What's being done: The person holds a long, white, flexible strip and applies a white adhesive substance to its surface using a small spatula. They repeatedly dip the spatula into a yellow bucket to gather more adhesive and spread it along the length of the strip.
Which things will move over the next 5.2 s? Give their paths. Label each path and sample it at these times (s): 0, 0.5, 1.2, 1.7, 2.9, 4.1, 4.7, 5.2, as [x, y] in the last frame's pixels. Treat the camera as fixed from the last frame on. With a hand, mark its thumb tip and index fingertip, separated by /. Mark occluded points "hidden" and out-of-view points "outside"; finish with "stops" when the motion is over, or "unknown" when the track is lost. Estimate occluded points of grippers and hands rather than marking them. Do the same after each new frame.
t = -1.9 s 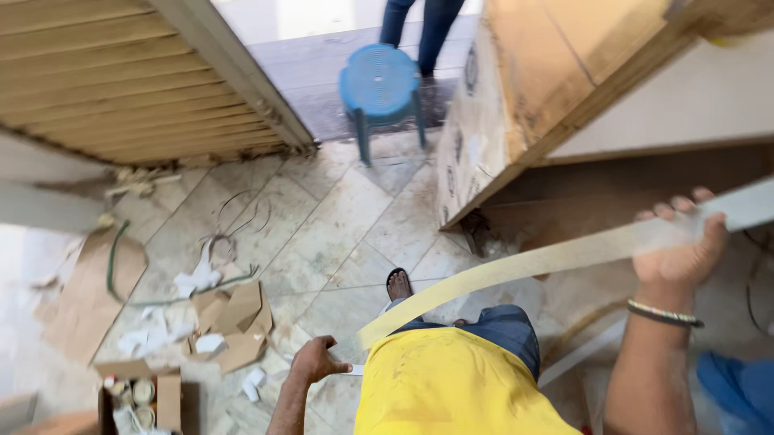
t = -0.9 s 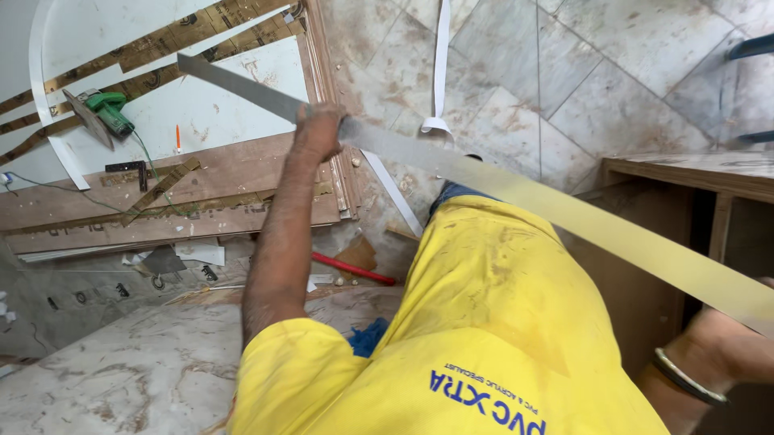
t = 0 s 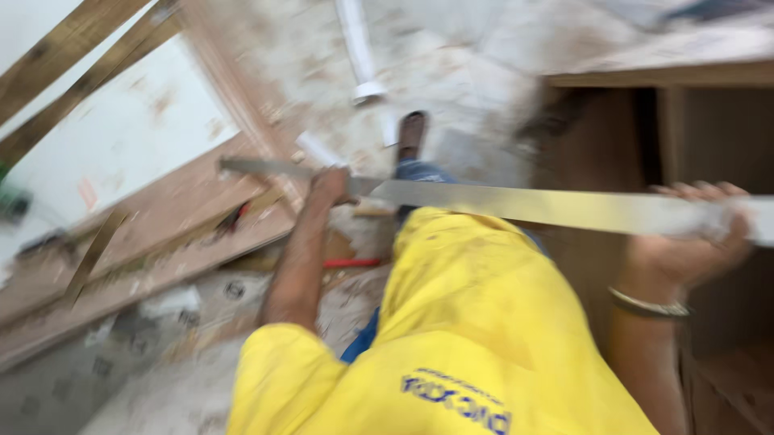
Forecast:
long white flexible strip: [520, 203] outside outside outside outside outside [754, 165] outside
left hand: [360, 205]/[349, 179] [625, 248]/[596, 243] [762, 149]/[709, 203] [769, 152]/[714, 208] outside/[730, 199] [730, 132]/[697, 162] [720, 137]/[695, 170] outside/[721, 209]
right hand: [740, 216]/[719, 196] [763, 228]/[739, 198] outside outside outside outside outside outside

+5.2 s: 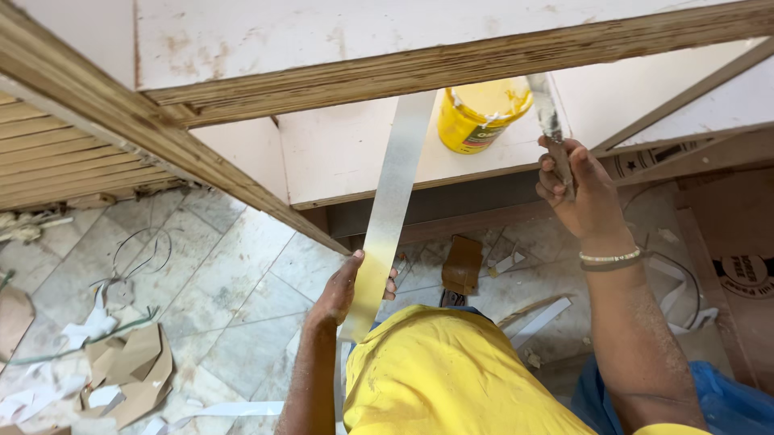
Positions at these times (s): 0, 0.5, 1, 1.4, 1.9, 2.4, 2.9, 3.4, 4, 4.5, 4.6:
long white flexible strip: [391, 205] [396, 206] [391, 209] [375, 218] [378, 214] [375, 217] [369, 220] [367, 219] [366, 212] stops
small metal spatula: [551, 130] [552, 132] [504, 143] [415, 136] [426, 154] [420, 186] [452, 173] [442, 161] [445, 139] [470, 90] [467, 96]
left hand: [358, 250]/[388, 264] [361, 262]/[388, 274] [351, 282]/[378, 296] [337, 306]/[372, 305] [360, 258]/[381, 255] [348, 257]/[377, 256] [329, 249]/[361, 261] [328, 247]/[361, 262] [330, 245]/[364, 256] [332, 237]/[364, 248] [329, 234]/[361, 245]
right hand: [582, 151]/[547, 144] [572, 137]/[526, 149] [533, 157]/[492, 157] [437, 169]/[432, 149] [440, 180]/[444, 146] [444, 211]/[440, 185] [460, 211]/[453, 187] [445, 190]/[444, 168] [459, 174]/[462, 140] [466, 108]/[474, 80] [465, 119]/[472, 88]

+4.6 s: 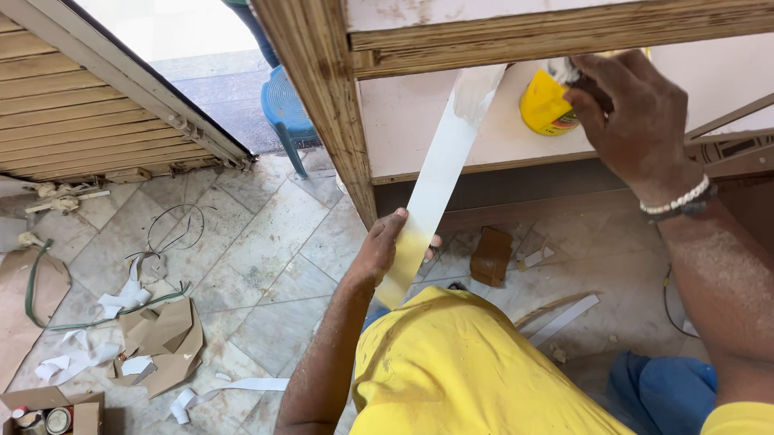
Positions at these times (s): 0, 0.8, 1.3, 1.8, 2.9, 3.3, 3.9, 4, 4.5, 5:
small metal spatula: [568, 73] [536, 92] [579, 69] [488, 107] [515, 155] [512, 123] [480, 112] [497, 104] [500, 104] [504, 103]
left hand: [402, 209]/[429, 222] [397, 208]/[424, 225] [401, 204]/[427, 218] [407, 201]/[433, 219] [416, 171]/[438, 184] [417, 169]/[444, 185] [419, 174]/[451, 198] [419, 172]/[451, 197] [415, 184]/[448, 206] [418, 185]/[449, 206]
right hand: [563, 96]/[576, 65] [548, 122]/[557, 88] [569, 86]/[583, 62] [513, 131]/[512, 112] [525, 199]/[530, 178] [519, 158]/[524, 138] [492, 128]/[496, 111] [494, 124]/[500, 106] [499, 126]/[509, 108] [502, 126]/[514, 104]

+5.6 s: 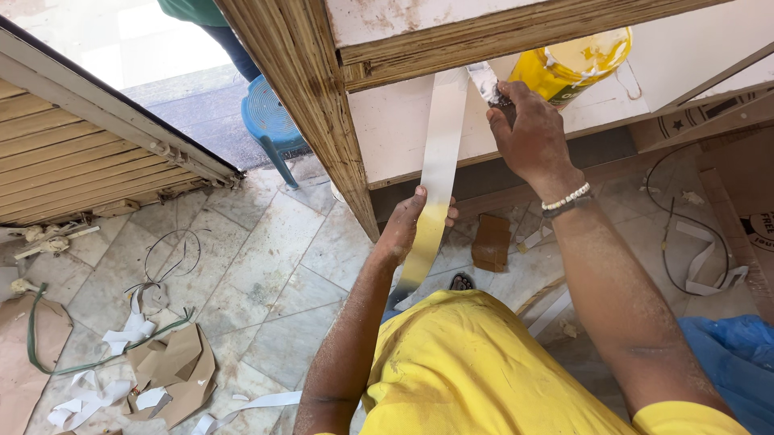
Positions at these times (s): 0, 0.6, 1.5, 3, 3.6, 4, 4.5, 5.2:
small metal spatula: [490, 87] [466, 109] [582, 54] [575, 106] [470, 116] [474, 146] [495, 152] [493, 142]
left hand: [421, 186]/[450, 201] [417, 206]/[447, 219] [423, 210]/[446, 218] [430, 214]/[448, 221] [437, 219]/[455, 223] [435, 218]/[454, 222] [431, 219]/[453, 224] [426, 241]/[452, 244]
right hand: [493, 112]/[504, 88] [483, 133]/[484, 111] [589, 44]/[597, 32] [607, 111]/[561, 127] [483, 142]/[484, 116] [494, 176]/[493, 146] [520, 167]/[505, 175] [507, 160]/[499, 173]

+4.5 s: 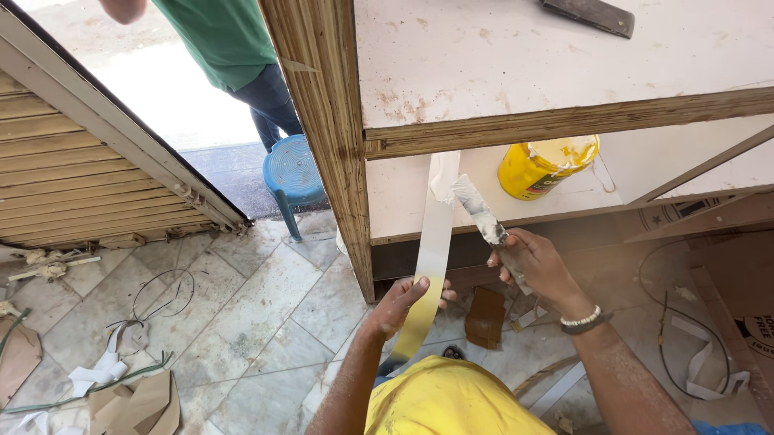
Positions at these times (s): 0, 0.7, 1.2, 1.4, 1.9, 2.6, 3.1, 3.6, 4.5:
long white flexible strip: [434, 248] [430, 252] [433, 249] [432, 252] [432, 250] [428, 249] [426, 249] [422, 252] [417, 257]
small metal spatula: [487, 225] [487, 216] [474, 219] [470, 252] [485, 169] [464, 204] [475, 171] [446, 250] [438, 244]
left hand: [425, 279]/[445, 287] [418, 299]/[443, 307] [421, 300]/[446, 308] [420, 302]/[445, 309] [419, 304]/[442, 308] [414, 308]/[436, 310] [413, 309]/[436, 310] [405, 307]/[432, 308] [388, 330]/[422, 326]
right hand: [509, 240]/[496, 246] [498, 233]/[491, 244] [497, 234]/[495, 251] [490, 258]/[495, 277] [498, 191]/[492, 174] [473, 226]/[475, 202] [478, 187]/[475, 169] [454, 277]/[457, 255] [446, 275]/[449, 253]

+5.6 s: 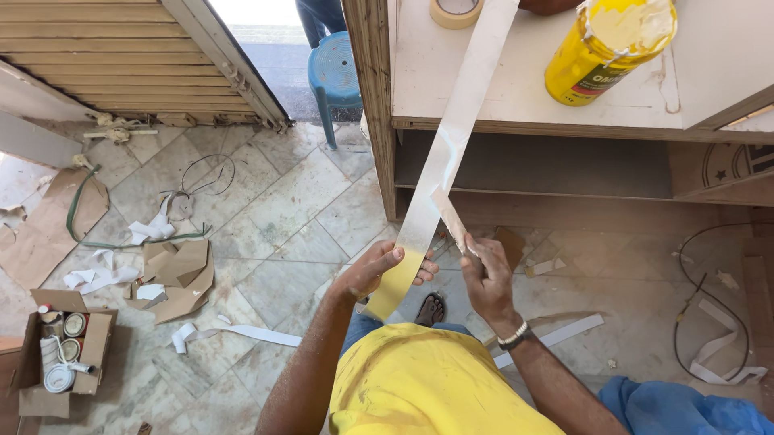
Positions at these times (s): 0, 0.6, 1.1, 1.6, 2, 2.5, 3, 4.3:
long white flexible strip: [443, 163] [435, 164] [425, 171] [427, 167] [422, 174] [421, 171] [402, 199] [393, 198]
small metal spatula: [456, 227] [444, 170] [449, 244] [427, 204] [425, 277] [429, 212] [407, 308] [424, 182]
left hand: [399, 251]/[429, 254] [384, 266]/[416, 264] [373, 272]/[404, 273] [379, 288]/[405, 282] [366, 287]/[396, 284] [370, 294]/[398, 291] [347, 296]/[376, 297] [340, 301]/[363, 299]
right hand: [466, 249]/[469, 230] [462, 189]/[460, 173] [453, 268]/[457, 252] [440, 227]/[440, 207] [437, 300]/[440, 284] [441, 238]/[445, 218] [413, 333]/[420, 311] [428, 211]/[431, 194]

